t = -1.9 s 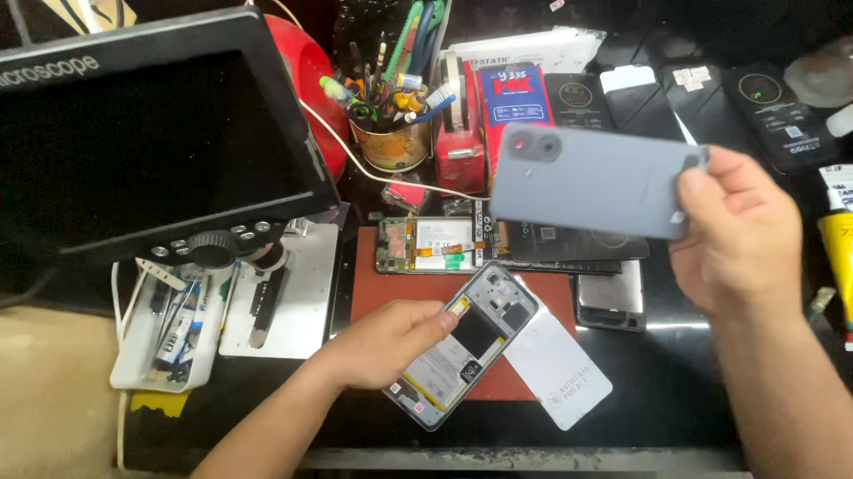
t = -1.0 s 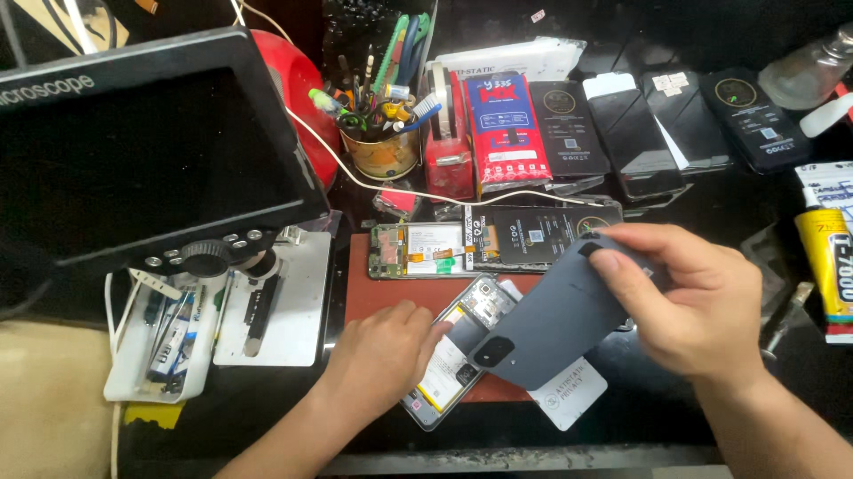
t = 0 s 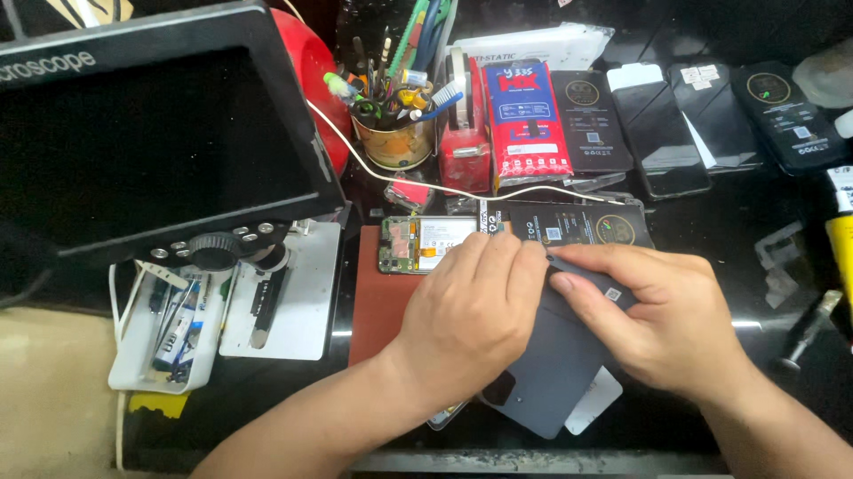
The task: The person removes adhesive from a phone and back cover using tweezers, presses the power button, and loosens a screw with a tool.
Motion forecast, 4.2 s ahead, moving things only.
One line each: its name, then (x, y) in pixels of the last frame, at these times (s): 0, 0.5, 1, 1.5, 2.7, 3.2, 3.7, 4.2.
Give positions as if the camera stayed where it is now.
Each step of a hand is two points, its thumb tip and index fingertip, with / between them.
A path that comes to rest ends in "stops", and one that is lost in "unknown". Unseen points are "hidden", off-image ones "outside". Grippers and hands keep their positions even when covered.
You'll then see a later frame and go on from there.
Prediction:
grey-blue phone back cover: (557, 353) (582, 369) (591, 370) (624, 381) (654, 254) (786, 230) (726, 278) (698, 285)
opened phone with yellow-edged battery: (445, 415) (445, 415) (445, 415) (445, 415) (445, 415) (445, 415) (495, 358) (487, 366)
left hand: (522, 255)/(525, 268) (512, 256)/(503, 259) (491, 252)/(489, 250) (480, 243)/(478, 237) (453, 270)/(447, 248) (393, 295)/(381, 260) (501, 409)/(449, 321) (487, 366)/(451, 298)
right hand: (563, 281)/(560, 255) (566, 285)/(565, 296) (574, 292)/(581, 308) (607, 310)/(612, 323) (641, 313)/(617, 315) outside (768, 316)/(804, 306) (691, 306)/(714, 289)

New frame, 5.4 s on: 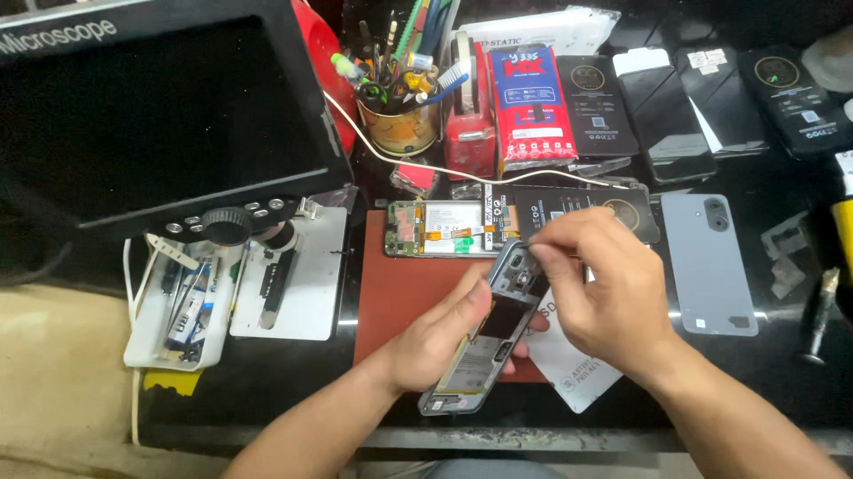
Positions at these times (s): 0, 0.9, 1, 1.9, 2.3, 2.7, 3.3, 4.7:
opened phone with yellow-edged battery: (488, 326) (445, 313) (442, 304) (440, 292) (428, 269) (422, 259) (419, 257) (409, 254)
left hand: (484, 286)/(520, 258) (430, 258)/(509, 277) (417, 247)/(497, 264) (388, 233)/(489, 232) (374, 213)/(474, 215) (371, 212)/(463, 208) (369, 211)/(456, 203) (346, 217)/(430, 195)
right hand: (546, 240)/(543, 250) (779, 222)/(792, 215) unknown

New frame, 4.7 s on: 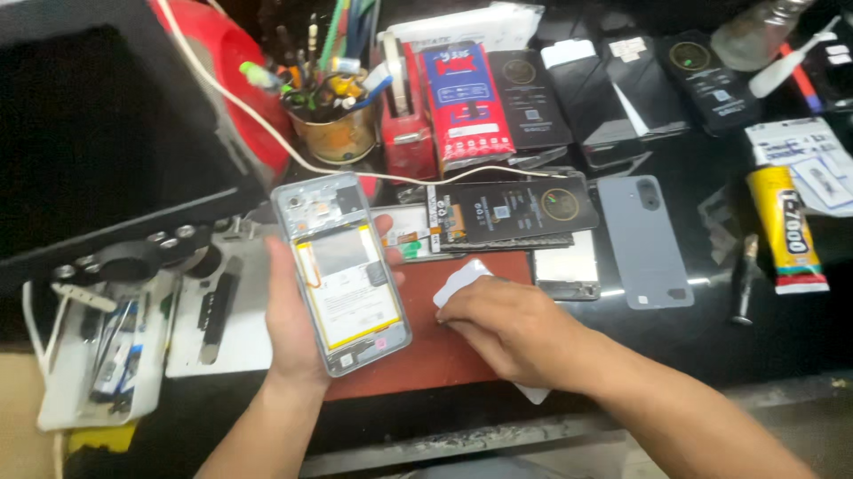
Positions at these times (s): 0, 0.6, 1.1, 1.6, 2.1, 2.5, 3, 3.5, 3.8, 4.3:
opened phone with yellow-edged battery: (341, 273) (360, 272) (379, 272) (397, 271) (449, 347) (429, 375) (377, 285) (373, 287) (362, 234) (354, 240)
left hand: (273, 240)/(364, 206) (294, 238)/(370, 213) unknown
right hand: (454, 324)/(444, 317) (467, 322)/(490, 312) (476, 311)/(497, 302) (476, 338)/(454, 311) (498, 259)/(495, 251) (487, 315)/(469, 298) (465, 314)/(456, 303) (454, 312)/(440, 299) (236, 361)/(214, 348) (101, 351)/(117, 352)

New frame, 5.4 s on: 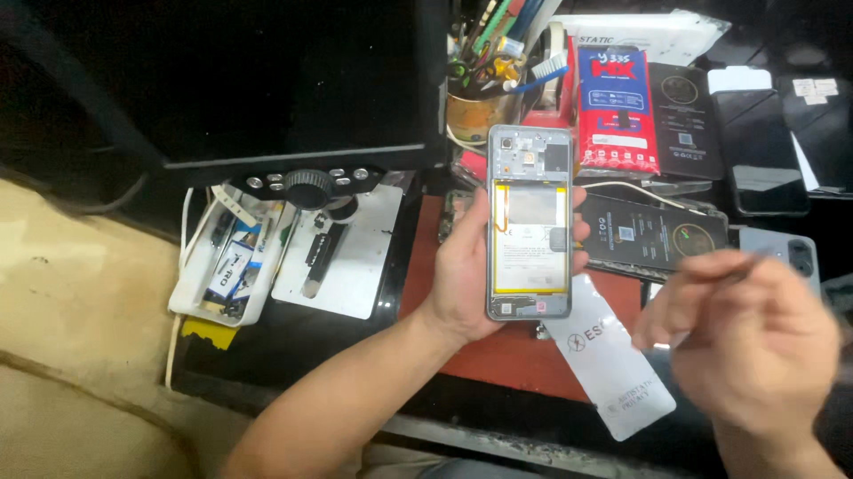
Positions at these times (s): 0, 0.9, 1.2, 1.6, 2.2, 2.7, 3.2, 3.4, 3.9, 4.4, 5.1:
opened phone with yellow-edged battery: (529, 224) (528, 234) (525, 232) (524, 231) (523, 233) (525, 233) (531, 241) (540, 250) stops
metal tweezers: (733, 274) (533, 317) (532, 312) (531, 314) (525, 319) (531, 312) (548, 311) (567, 291) (535, 315) stops
left hand: (482, 189)/(562, 180) (484, 198)/(568, 200) (483, 200)/(560, 199) (479, 196)/(559, 195) (478, 198)/(562, 200) (480, 198)/(562, 200) (489, 202)/(568, 208) (500, 206)/(590, 229) (494, 204)/(576, 212) stops
right hand: (740, 289)/(702, 271) (563, 337)/(511, 321) (557, 329)/(512, 311) (549, 332)/(511, 318) (542, 342)/(505, 320) (533, 329)/(510, 314) (548, 325)/(525, 312) (590, 300)/(574, 294) (536, 332)/(517, 318) (548, 337)/(534, 320) (540, 332)/(521, 315)

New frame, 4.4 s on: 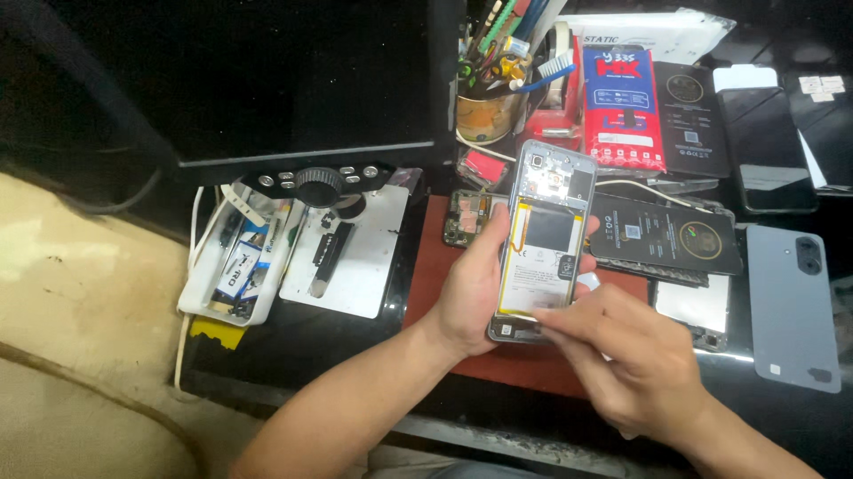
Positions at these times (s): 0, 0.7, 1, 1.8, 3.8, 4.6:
opened phone with yellow-edged battery: (544, 242) (544, 243) (544, 243) (550, 249) (578, 307) (533, 238)
metal tweezers: (536, 314) (539, 314) (538, 316) (532, 320) hidden (641, 294)
left hand: (500, 205)/(579, 213) (502, 204)/(583, 214) (504, 206)/(580, 214) (512, 211)/(592, 230) (557, 258)/(627, 296) (486, 194)/(576, 194)
right hand: (553, 333)/(539, 316) (544, 328)/(525, 312) (558, 331)/(532, 315) (544, 338)/(539, 324) outside (660, 298)/(645, 286)

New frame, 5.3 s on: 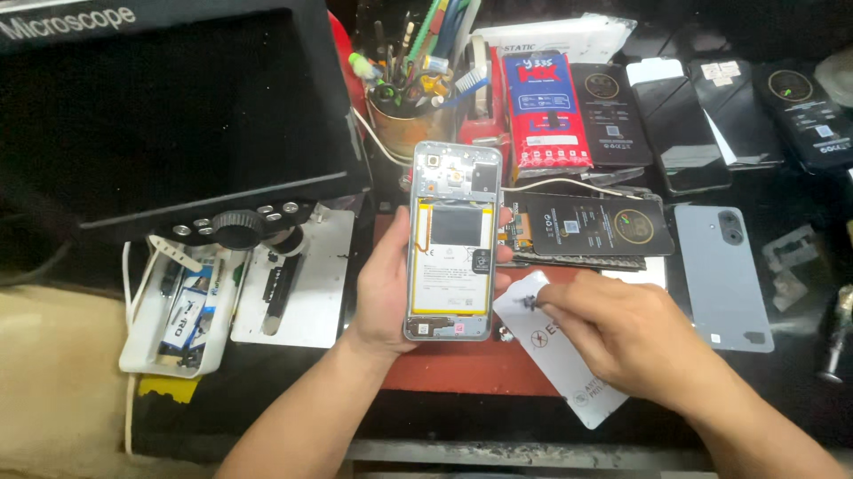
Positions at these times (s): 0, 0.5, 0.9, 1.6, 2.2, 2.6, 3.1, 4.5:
opened phone with yellow-edged battery: (453, 242) (446, 233) (483, 228) (487, 234) (504, 247) (483, 230) (490, 233) (478, 249)
metal tweezers: (542, 302) (541, 281) (540, 263) hidden hidden hidden hidden hidden
black adhesive strip: (528, 303) (497, 342) (497, 342) (497, 342) (497, 342) (497, 342) (497, 342) hidden
left hand: (405, 206)/(489, 200) (399, 208)/(480, 195) (507, 293)/(448, 184) (484, 287)/(464, 201) (510, 299)/(470, 210) (481, 281)/(455, 190) (444, 243)/(434, 186) (477, 264)/(442, 183)
right hand: (557, 311)/(547, 301) (530, 342)/(524, 326) (554, 280)/(556, 273) (592, 257)/(586, 245) (594, 258)/(592, 226) (518, 333)/(512, 277) (541, 302)/(535, 254) (509, 326)/(513, 270)

